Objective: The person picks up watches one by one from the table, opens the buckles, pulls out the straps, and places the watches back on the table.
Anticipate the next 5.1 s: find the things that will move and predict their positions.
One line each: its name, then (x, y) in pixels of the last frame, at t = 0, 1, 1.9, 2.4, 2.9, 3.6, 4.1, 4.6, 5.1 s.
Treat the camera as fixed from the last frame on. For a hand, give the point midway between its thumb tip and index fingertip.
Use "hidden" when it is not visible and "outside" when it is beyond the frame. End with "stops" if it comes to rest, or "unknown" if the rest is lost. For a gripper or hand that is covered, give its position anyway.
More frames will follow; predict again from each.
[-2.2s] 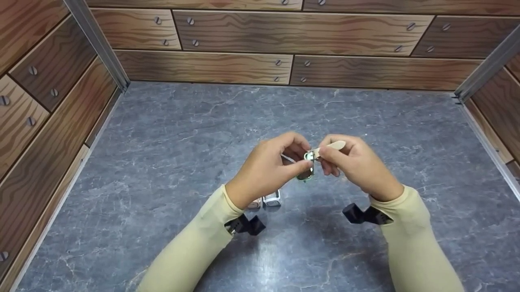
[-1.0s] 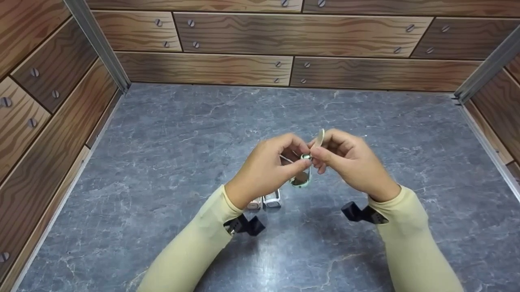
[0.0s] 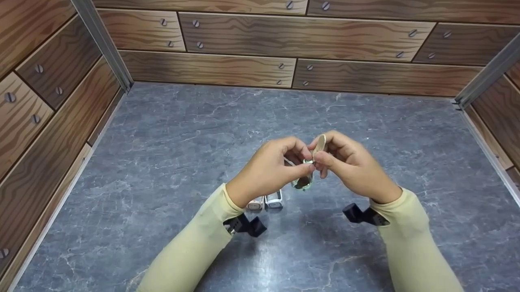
mint green watch: (305, 176) (301, 182) (303, 182) (302, 183) (308, 175) (315, 175) (317, 174) stops
left hand: (318, 168) (317, 172) (317, 171) (318, 174) (317, 166) (316, 160) (319, 153) (322, 158) (319, 159)

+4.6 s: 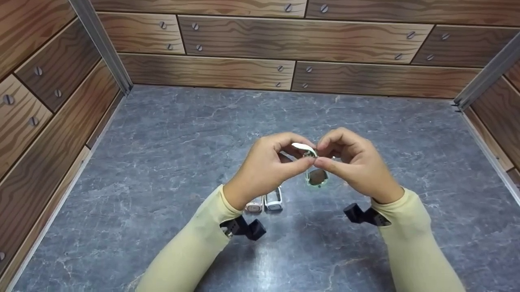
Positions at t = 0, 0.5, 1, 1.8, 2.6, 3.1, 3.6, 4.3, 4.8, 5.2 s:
mint green watch: (315, 171) (317, 171) (315, 171) (315, 164) (324, 160) (325, 199) (321, 208) (323, 195) stops
left hand: (321, 158) (319, 160) (315, 158) (302, 141) (311, 155) (319, 187) (308, 192) (307, 184) (309, 167) (299, 141)
right hand: (323, 161) (321, 162) (319, 166) (325, 159) (334, 157) (326, 187) (321, 187) (324, 182) (325, 176) (323, 167)

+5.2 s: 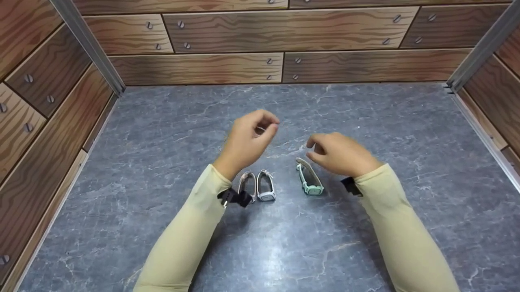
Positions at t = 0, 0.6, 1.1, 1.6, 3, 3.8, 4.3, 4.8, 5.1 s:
white watch: (266, 187) (266, 187) (266, 187) (265, 187) (295, 178) (293, 162) (295, 156) (294, 162) (290, 162)
left hand: (286, 130) (270, 142) (271, 167) (272, 176) (305, 166) (303, 149) (305, 146) (300, 155) (300, 155)
right hand: (313, 156) (309, 154) (309, 155) (308, 157) (310, 170) (307, 158) (307, 151) (305, 154) (301, 156)

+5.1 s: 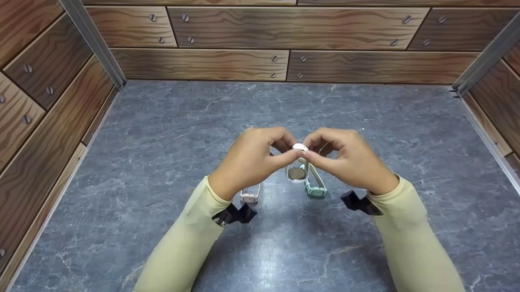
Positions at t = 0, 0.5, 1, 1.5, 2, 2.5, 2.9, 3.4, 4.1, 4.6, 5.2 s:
white watch: (298, 164) (302, 165) (300, 165) (298, 164) (308, 161) (303, 161) (305, 161) (303, 162) (301, 163) (297, 155) (293, 152)
left hand: (306, 156) (307, 155) (303, 158) (302, 157) (308, 152) (304, 155) (305, 154) (305, 153) (307, 160) (303, 150) (299, 141)

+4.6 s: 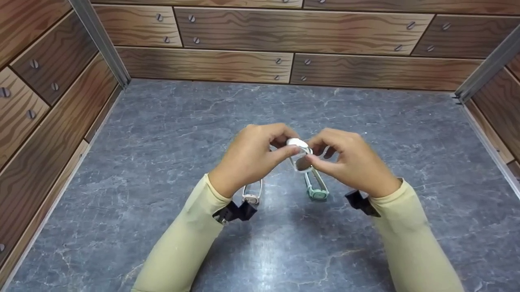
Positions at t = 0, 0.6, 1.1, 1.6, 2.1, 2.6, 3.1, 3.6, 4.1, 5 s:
white watch: (301, 157) (296, 153) (297, 158) (298, 166) (298, 167) (302, 164) (304, 172) (302, 170) (300, 172) (295, 172)
left hand: (307, 152) (303, 142) (306, 148) (308, 162) (307, 159) (307, 159) (300, 168) (302, 172) (302, 172) (297, 172)
right hand: (312, 161) (310, 165) (311, 164) (309, 161) (311, 162) (310, 163) (309, 167) (309, 172) (304, 172) (303, 174)

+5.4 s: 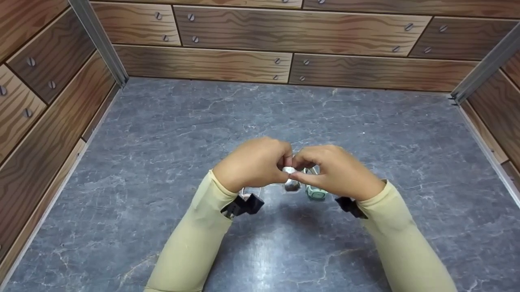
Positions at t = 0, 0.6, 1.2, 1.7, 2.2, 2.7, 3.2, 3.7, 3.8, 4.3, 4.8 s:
white watch: (291, 179) (294, 173) (301, 176) (297, 185) (302, 176) (300, 169) (296, 178) (300, 169) (302, 167) (304, 159) (298, 167)
left hand: (291, 176) (294, 172) (303, 168) (301, 177) (303, 167) (305, 161) (304, 168) (306, 160) (307, 157) (310, 154) (304, 162)
right hand: (298, 178) (301, 173) (306, 172) (305, 180) (306, 171) (307, 167) (306, 172) (307, 164) (307, 162) (310, 159) (307, 167)

